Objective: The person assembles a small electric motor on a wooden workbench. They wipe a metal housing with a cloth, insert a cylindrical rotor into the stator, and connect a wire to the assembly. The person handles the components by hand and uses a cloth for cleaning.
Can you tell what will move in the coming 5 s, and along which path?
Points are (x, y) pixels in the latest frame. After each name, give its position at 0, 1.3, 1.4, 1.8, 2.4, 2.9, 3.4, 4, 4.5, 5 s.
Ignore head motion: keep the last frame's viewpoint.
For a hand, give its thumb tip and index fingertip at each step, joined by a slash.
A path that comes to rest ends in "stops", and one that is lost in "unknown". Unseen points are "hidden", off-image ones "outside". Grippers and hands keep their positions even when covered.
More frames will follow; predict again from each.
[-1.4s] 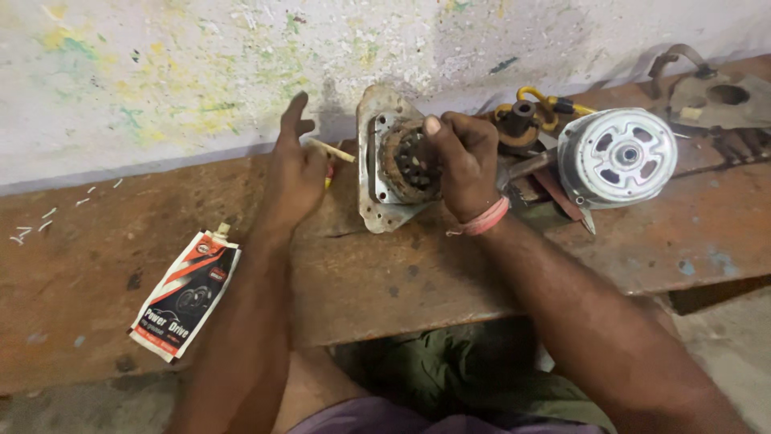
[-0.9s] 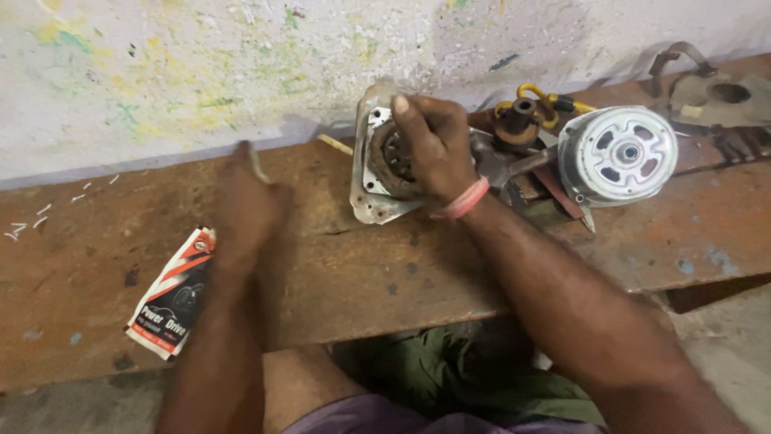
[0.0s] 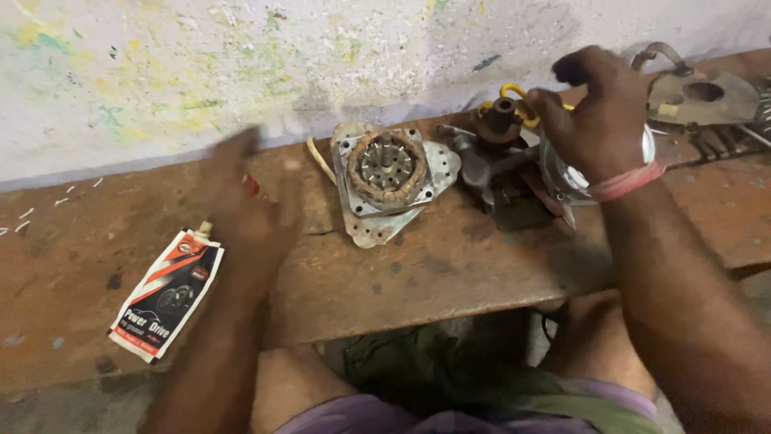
open motor stator with rotor and mounting plate: (385, 172) (391, 165) (394, 166) (388, 169) (387, 176) (396, 169) (394, 172) (385, 171) (400, 180) (401, 179)
rusty round metal coupling: (499, 122) (414, 87) (424, 83) (417, 112) (387, 143) (412, 107) (408, 112) (442, 102) (457, 76) (428, 106)
left hand: (290, 163)/(245, 127) (381, 162)/(378, 123) (381, 163)/(376, 121) (380, 161)/(373, 125) (386, 148)/(382, 126) (383, 157)/(373, 127) (385, 167)/(380, 129) (383, 159)/(403, 131) (405, 160)/(413, 134) (397, 161)/(401, 134)
right hand: (527, 89)/(556, 72) (432, 45)/(422, 58) (444, 34)/(437, 47) (446, 56)/(422, 64) (409, 112)/(423, 108) (449, 82)/(447, 71) (434, 77)/(428, 78) (468, 62)/(451, 59) (489, 28)/(474, 33) (442, 58)/(434, 66)

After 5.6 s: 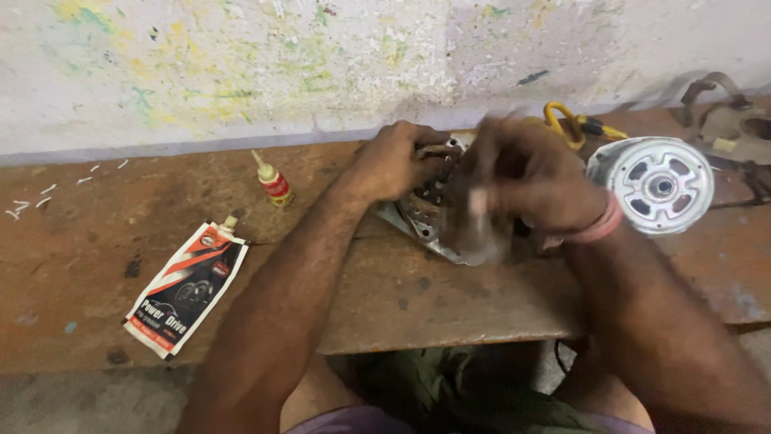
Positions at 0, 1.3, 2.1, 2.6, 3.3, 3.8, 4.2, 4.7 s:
open motor stator with rotor and mounting plate: (434, 193) (452, 196) (441, 187) (440, 187) (440, 184) (435, 181) stops
rusty round metal coupling: (472, 223) (546, 143) (568, 146) stops
left hand: (446, 165)/(447, 145) (458, 156)/(452, 111) (423, 188)/(400, 162) (429, 196)/(399, 167) (424, 190)/(417, 158) (426, 196)/(398, 164) (425, 201)/(399, 180) (420, 185)/(395, 172)
right hand: (474, 201)/(489, 180) (526, 121)/(548, 85) (452, 229)/(453, 152) (452, 234)/(452, 158) (448, 229)/(459, 171) (449, 230)/(445, 156) (446, 231)/(450, 169) (449, 227)/(452, 161)

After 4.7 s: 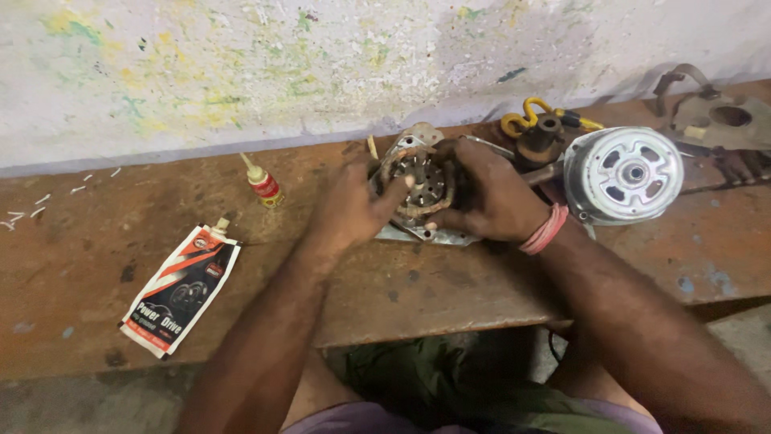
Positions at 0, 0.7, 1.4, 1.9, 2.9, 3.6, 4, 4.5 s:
left hand: (408, 184)/(383, 172) (404, 175)/(383, 178) (410, 179)/(387, 163) (408, 184)/(386, 159) (410, 195)/(378, 158) (417, 191)/(388, 164) (408, 179)/(378, 177) (413, 201)/(394, 174)

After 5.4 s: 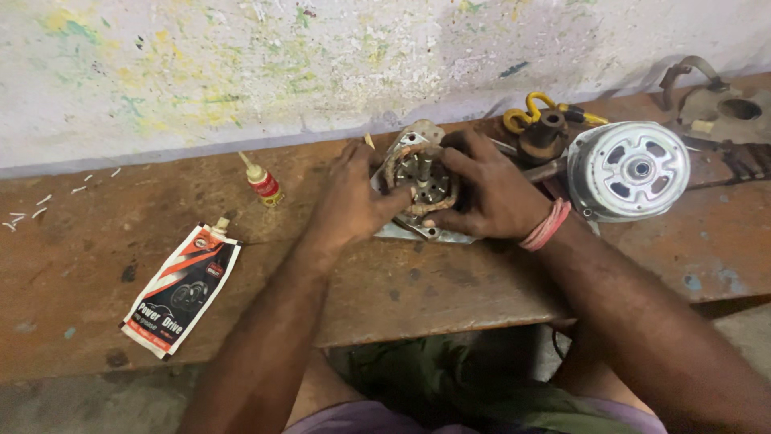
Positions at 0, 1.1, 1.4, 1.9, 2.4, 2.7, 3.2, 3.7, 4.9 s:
left hand: (410, 192)/(383, 167) (402, 194)/(379, 176) (408, 177)/(374, 170) (412, 195)/(379, 166) (409, 176)/(374, 183) (405, 179)/(374, 175) (408, 195)/(392, 164) (405, 185)/(382, 171) (372, 155)/(373, 150)
right hand: (433, 224)/(429, 155) (436, 224)/(431, 163) (438, 222)/(440, 161) (438, 222)/(427, 149) (437, 222)/(442, 163) (434, 224)/(435, 145) (435, 224)/(435, 155) (435, 225)/(444, 164) (439, 231)/(444, 166)

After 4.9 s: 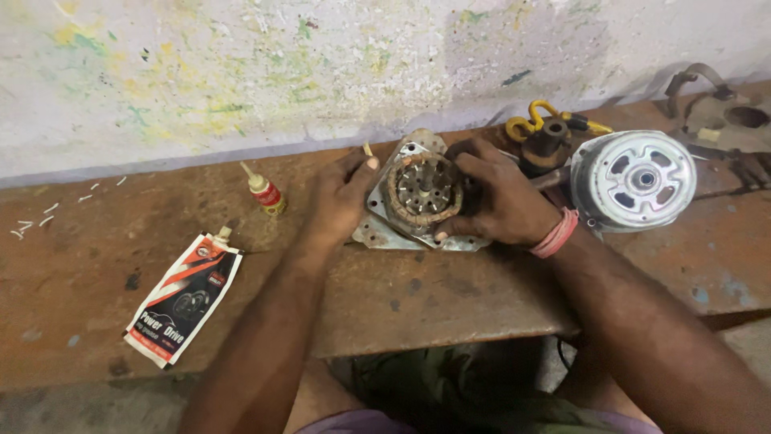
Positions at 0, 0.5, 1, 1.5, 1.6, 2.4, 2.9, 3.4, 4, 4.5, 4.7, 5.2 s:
yellow and black screwdriver: (589, 124) (589, 124) (589, 124) (589, 124) (589, 124) (589, 124) (589, 124) (589, 124) (589, 124) (589, 124) (589, 124) (604, 93)
left hand: (376, 162)/(376, 156) (376, 158)/(388, 155) (368, 151)/(384, 160) (370, 149)/(384, 154) (370, 143)/(384, 147) (390, 140)/(403, 134) (391, 144)/(376, 144) (418, 186)/(408, 151) (428, 187)/(434, 154) (415, 194)/(421, 147) (415, 192)/(423, 146) (419, 188)/(425, 147)
right hand: (442, 237)/(447, 173) (438, 235)/(431, 185) (449, 223)/(440, 185) (448, 210)/(455, 176) (452, 192)/(463, 149) (464, 170)/(441, 147) (432, 220)/(439, 164) (475, 168)/(446, 156) (454, 182)/(415, 131) (437, 181)/(415, 135) (434, 178)/(413, 133) (551, 76)/(561, 63)

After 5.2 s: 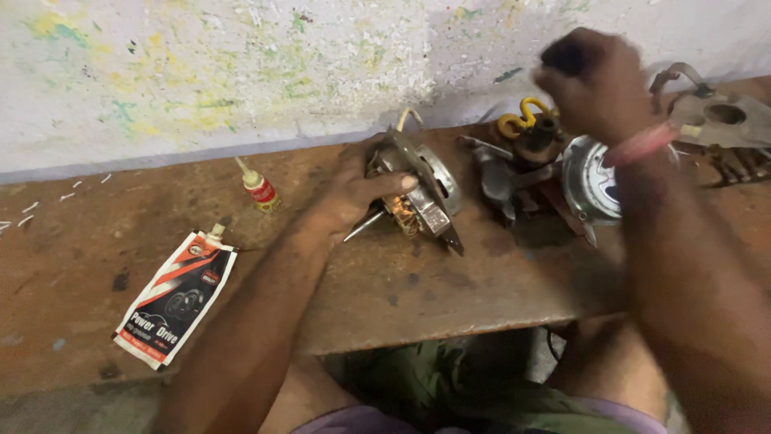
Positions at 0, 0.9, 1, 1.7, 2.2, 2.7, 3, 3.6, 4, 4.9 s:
open motor stator with rotor and mounting plate: (416, 193) (414, 190) (414, 188) (416, 191) (412, 186) (415, 186) (407, 167) (405, 159) (406, 161) (408, 170)
yellow and black screwdriver: (587, 91) (615, 28) (589, 121) (462, 234) (446, 236) (435, 238) (429, 234) (457, 293) (479, 142) hidden
left hand: (409, 184)/(413, 144) (413, 179)/(413, 140) (414, 180)/(416, 143) (412, 180)/(416, 144) (411, 182)/(412, 145) (413, 179)/(416, 146) (406, 154)/(395, 133) (411, 147)/(388, 125) (412, 148)/(391, 124) (405, 160)/(390, 118)
right hand: (536, 73)/(545, 61) (643, 31)/(637, 13) (632, 104)/(632, 69) (500, 314)/(483, 283) (444, 359)/(405, 342) (449, 390)/(424, 366) (391, 373)/(435, 336) (431, 302)/(435, 296) (584, 92)/(544, 123) (591, 48)/(581, 49)

